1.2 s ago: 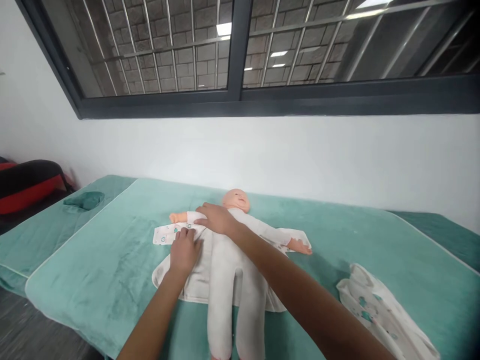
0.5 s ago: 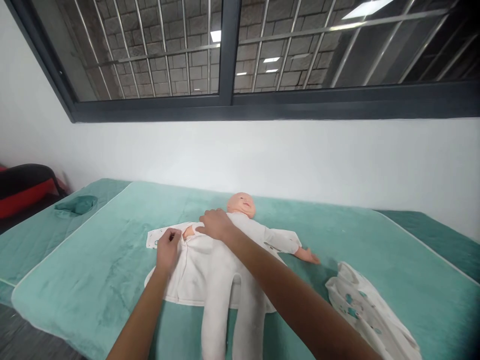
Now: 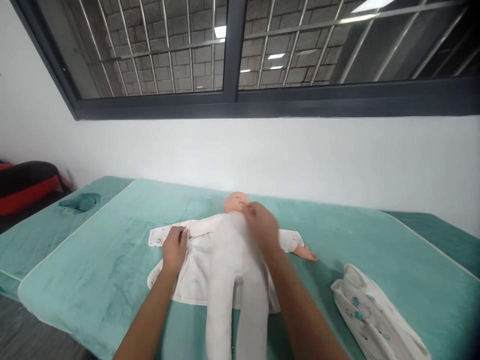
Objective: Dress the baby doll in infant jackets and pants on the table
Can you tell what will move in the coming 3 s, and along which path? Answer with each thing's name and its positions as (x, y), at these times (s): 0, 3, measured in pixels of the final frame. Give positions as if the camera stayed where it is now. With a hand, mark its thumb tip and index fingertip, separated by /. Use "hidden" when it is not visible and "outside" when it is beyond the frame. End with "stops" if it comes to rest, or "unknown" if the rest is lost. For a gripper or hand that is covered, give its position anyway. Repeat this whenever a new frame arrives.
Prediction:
baby doll: (236, 256) (228, 265)
white printed infant jacket: (199, 260) (232, 259)
left hand: (185, 230)/(187, 232) (218, 210)/(220, 207)
right hand: (244, 211)/(242, 213) (241, 236)/(242, 221)

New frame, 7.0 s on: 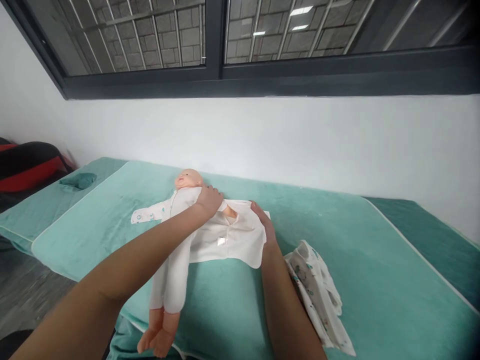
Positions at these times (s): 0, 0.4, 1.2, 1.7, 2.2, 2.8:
baby doll: (179, 235) (188, 237) (186, 243) stops
white printed infant jacket: (222, 232) (213, 228) (195, 225) stops
left hand: (214, 210)/(219, 202) (217, 200)/(223, 201) (164, 215)/(168, 215) (161, 223)/(167, 220) stops

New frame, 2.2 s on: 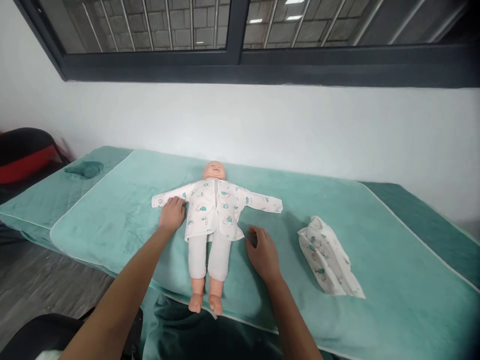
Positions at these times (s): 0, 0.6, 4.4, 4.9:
right hand: (249, 237)/(247, 229) (237, 242)/(236, 233) unknown

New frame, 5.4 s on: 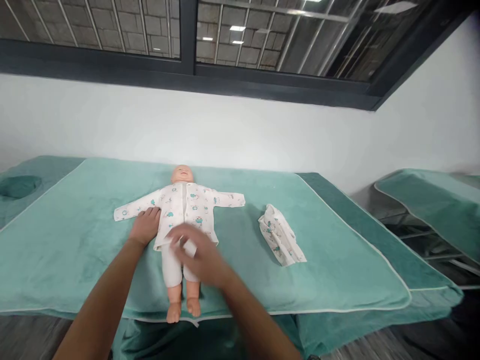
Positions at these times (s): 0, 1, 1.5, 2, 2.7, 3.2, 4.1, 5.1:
baby doll: (182, 226) (185, 212) (179, 212) stops
white printed infant jacket: (185, 210) (188, 197) (188, 199) (188, 196) (170, 208) stops
white printed infant pants: (281, 236) (281, 236) (281, 236) (281, 236) (270, 221) (236, 244) (199, 270) (180, 276)
left hand: (159, 219)/(161, 215) (166, 206)/(167, 197) (153, 205)/(151, 201) (141, 205)/(133, 196) (164, 205)/(168, 194) (147, 206)/(153, 209) (182, 247)/(178, 221) (189, 262)/(184, 251)

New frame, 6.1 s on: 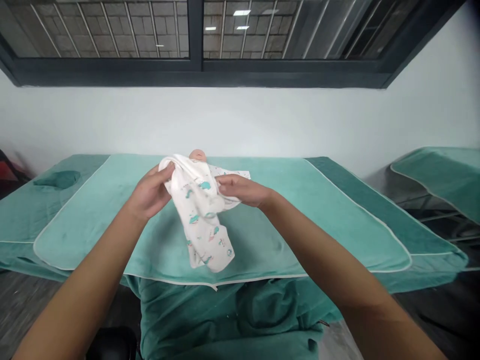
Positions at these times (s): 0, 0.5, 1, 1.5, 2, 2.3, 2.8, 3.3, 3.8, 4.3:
white printed infant pants: (199, 212) (201, 221) (187, 220) (186, 222) (198, 221) (201, 230) (199, 259) (204, 247) (198, 231) (200, 221)
left hand: (181, 168)/(190, 171) (199, 208)/(204, 204) (185, 196)/(192, 195) (191, 196)/(196, 195) (187, 190)/(199, 184) (203, 199)/(208, 199) (211, 237)/(218, 233) (211, 234)/(221, 223) (206, 206)/(209, 200) (204, 197)/(207, 193)
right hand: (215, 188)/(215, 196) (212, 175)/(217, 181) (189, 193)/(187, 194) (197, 216)/(194, 217) (210, 194)/(195, 195) (211, 206)/(202, 204) (214, 238)/(210, 234) unknown

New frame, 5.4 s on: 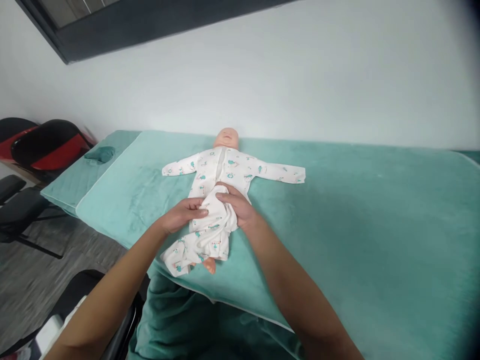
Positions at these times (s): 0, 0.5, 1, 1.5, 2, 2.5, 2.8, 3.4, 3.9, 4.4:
white printed infant pants: (205, 232) (200, 232) (197, 229) (199, 229) (201, 228) (199, 235) (201, 236) (196, 242) (198, 244) (200, 269)
left hand: (208, 210)/(210, 210) (202, 199)/(205, 206) (200, 197)/(205, 204) (201, 215)/(206, 207) (201, 197)/(203, 199) (206, 219)/(210, 216) (199, 201)/(204, 201) (191, 216)/(196, 213) (190, 226)/(187, 225) (184, 261)/(183, 259)
right hand: (215, 194)/(217, 193) (207, 209)/(206, 201) (207, 215)/(204, 201) (211, 198)/(210, 194) (202, 209)/(197, 199) (209, 214)/(205, 205) (205, 216)/(198, 203) (197, 230)/(193, 218) (194, 222)/(194, 218) (205, 226)/(196, 226)

